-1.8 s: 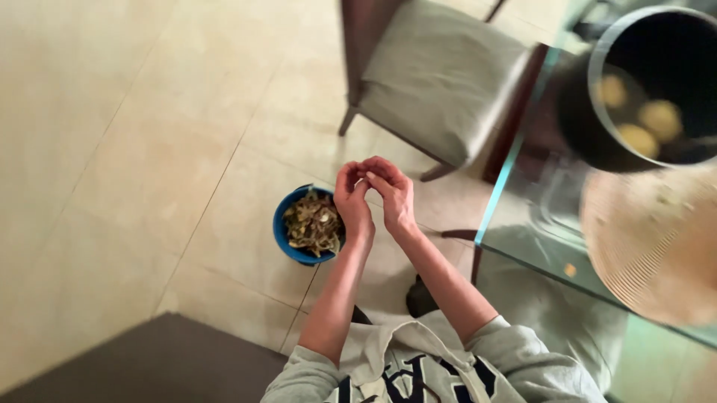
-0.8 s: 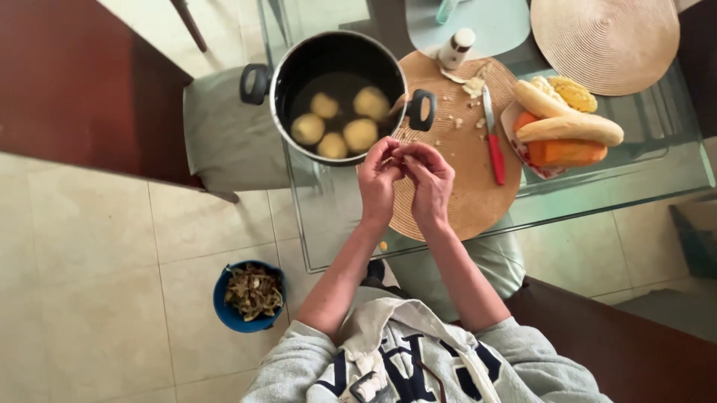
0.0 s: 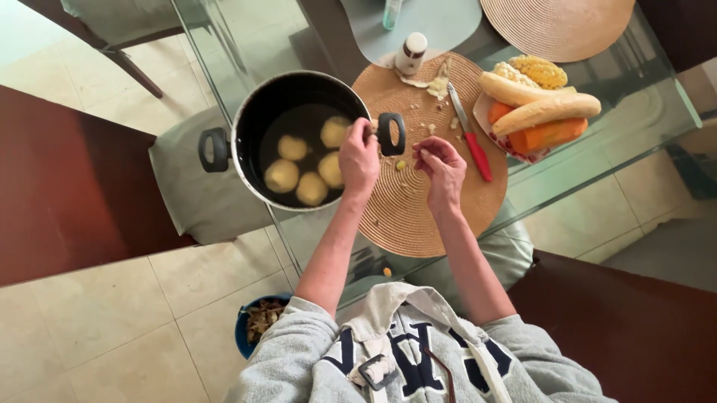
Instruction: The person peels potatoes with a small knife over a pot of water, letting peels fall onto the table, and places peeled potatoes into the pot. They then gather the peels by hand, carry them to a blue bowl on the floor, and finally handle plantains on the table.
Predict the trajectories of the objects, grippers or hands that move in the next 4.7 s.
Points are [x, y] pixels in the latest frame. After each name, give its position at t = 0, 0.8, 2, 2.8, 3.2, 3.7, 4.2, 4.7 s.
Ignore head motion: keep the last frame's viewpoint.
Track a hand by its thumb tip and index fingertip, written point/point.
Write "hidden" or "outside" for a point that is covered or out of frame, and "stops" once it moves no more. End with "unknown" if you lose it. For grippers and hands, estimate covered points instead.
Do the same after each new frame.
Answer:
pile of potato peels: [435, 86] [435, 86] [435, 86] [410, 96] [416, 96] [415, 95] [417, 107] [420, 158]
brown strip of potato peel: [372, 130] [389, 125] [449, 88] hidden hidden hidden hidden hidden
left hand: [373, 134]/[369, 125] [392, 126]/[386, 125] [443, 108]/[442, 89] [411, 125]/[405, 96] [419, 112]/[405, 75] [419, 103]/[403, 72] [415, 114]/[414, 96] [416, 166]/[419, 146]
right hand: [424, 150]/[424, 140] [413, 121]/[414, 105] [450, 104]/[447, 91] [416, 115]/[423, 84] [425, 100]/[434, 72] [420, 100]/[423, 81] [422, 113]/[421, 93] [427, 158]/[422, 140]

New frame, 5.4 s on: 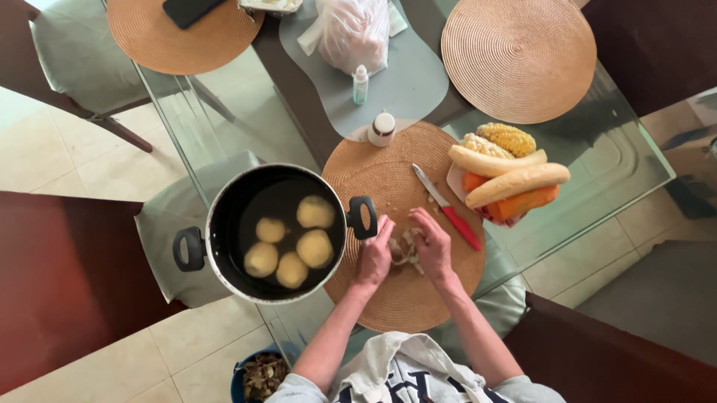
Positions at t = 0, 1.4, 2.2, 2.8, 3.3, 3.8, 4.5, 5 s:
pile of potato peels: [404, 249] [430, 220] [430, 220] [424, 216] [429, 220] [415, 227] [435, 224] [447, 228]
left hand: [385, 236]/[391, 221] [379, 236]/[385, 218] [390, 243]/[393, 225] [397, 243]/[387, 199] [393, 239]/[395, 202] [389, 236]/[385, 201] [422, 224]/[428, 206] [432, 206]/[437, 186]
right hand: [418, 234]/[414, 215] [402, 275]/[404, 256] [413, 256]/[407, 243] [425, 236]/[432, 209] [420, 249]/[447, 203] [403, 252]/[419, 195] [438, 236]/[449, 206] [471, 228]/[481, 205]

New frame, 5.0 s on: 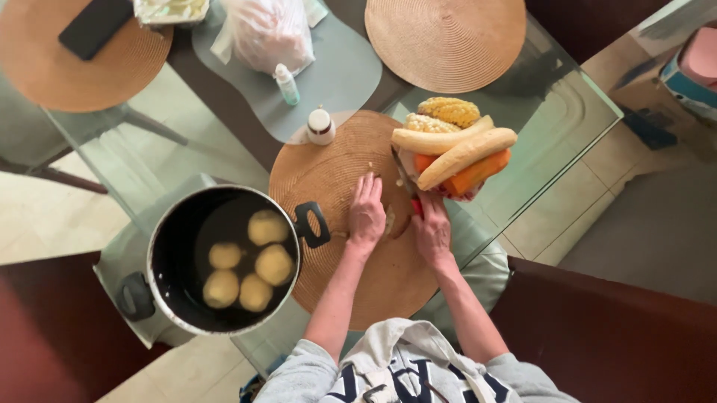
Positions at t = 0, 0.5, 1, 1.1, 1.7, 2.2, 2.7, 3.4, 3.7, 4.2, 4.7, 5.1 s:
pile of potato peels: [389, 218] [395, 219] [384, 233] [383, 237] [359, 236] [373, 223] [374, 230] [396, 246] [387, 251] [317, 288] [229, 366] [211, 379]
left hand: [377, 199]/[378, 178] [391, 205]/[391, 177] [386, 231]/[381, 219] [379, 235]/[375, 220] [350, 233]/[325, 216] [378, 233]/[360, 209] [355, 224]/[365, 205] [389, 237]/[386, 215] [373, 243]/[365, 222] [273, 305]/[268, 297] outside outside
right hand: [417, 213]/[421, 189] [422, 214]/[428, 195] [402, 214]/[408, 197] [388, 219]/[391, 198] [362, 233]/[361, 216] [371, 232]/[378, 212] [375, 226]/[379, 202] [401, 233]/[398, 216] [387, 239]/[384, 224] [296, 285]/[288, 276] [177, 388]/[168, 386] outside

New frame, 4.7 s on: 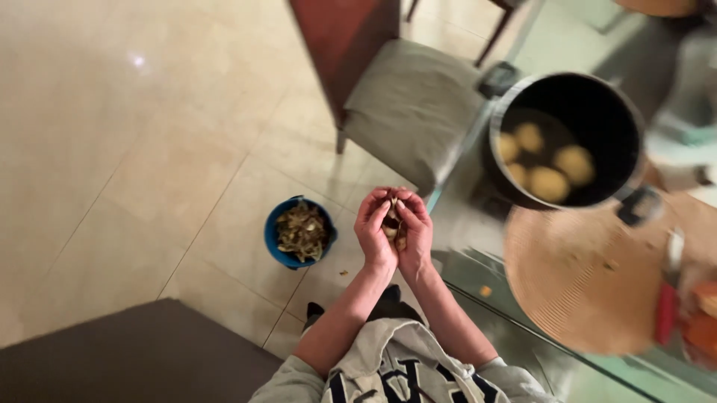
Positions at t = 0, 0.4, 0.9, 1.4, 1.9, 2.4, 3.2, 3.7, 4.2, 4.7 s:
pile of potato peels: [393, 224] [354, 211] [346, 213] [345, 219] [332, 232] stops
left hand: [386, 203]/[384, 194] [320, 183]/[320, 177] [307, 192]/[315, 188] [302, 194]/[310, 190] [316, 201]/[308, 193] [317, 203]/[306, 190] [379, 186]/[383, 179] [522, 267]/[527, 256] [621, 309]/[631, 301] [640, 319]/[653, 314]
right hand: [401, 203]/[401, 196] [337, 176]/[334, 172] [333, 168]/[325, 175] [328, 182]/[325, 181] [319, 189]/[317, 186] [320, 189]/[325, 181] [400, 192]/[394, 186] [544, 262]/[543, 252] [644, 316]/[651, 306] [674, 323]/[676, 317]

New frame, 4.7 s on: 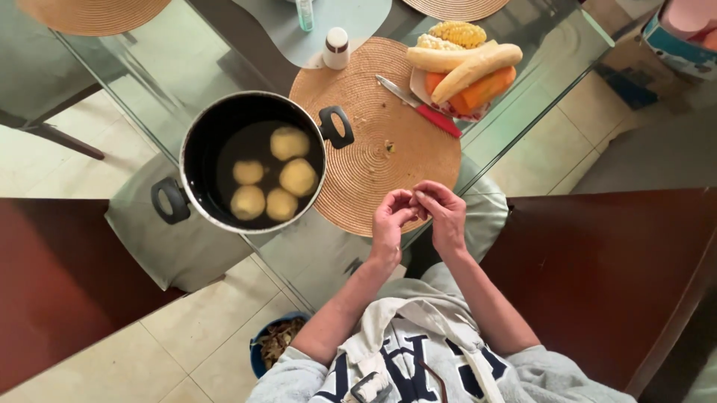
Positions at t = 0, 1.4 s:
peeled plantain: [476, 68] [422, 134]
left hand: [412, 208]/[412, 196] [412, 159]/[402, 144]
right hand: [420, 194]/[418, 187] [457, 139]/[455, 121]

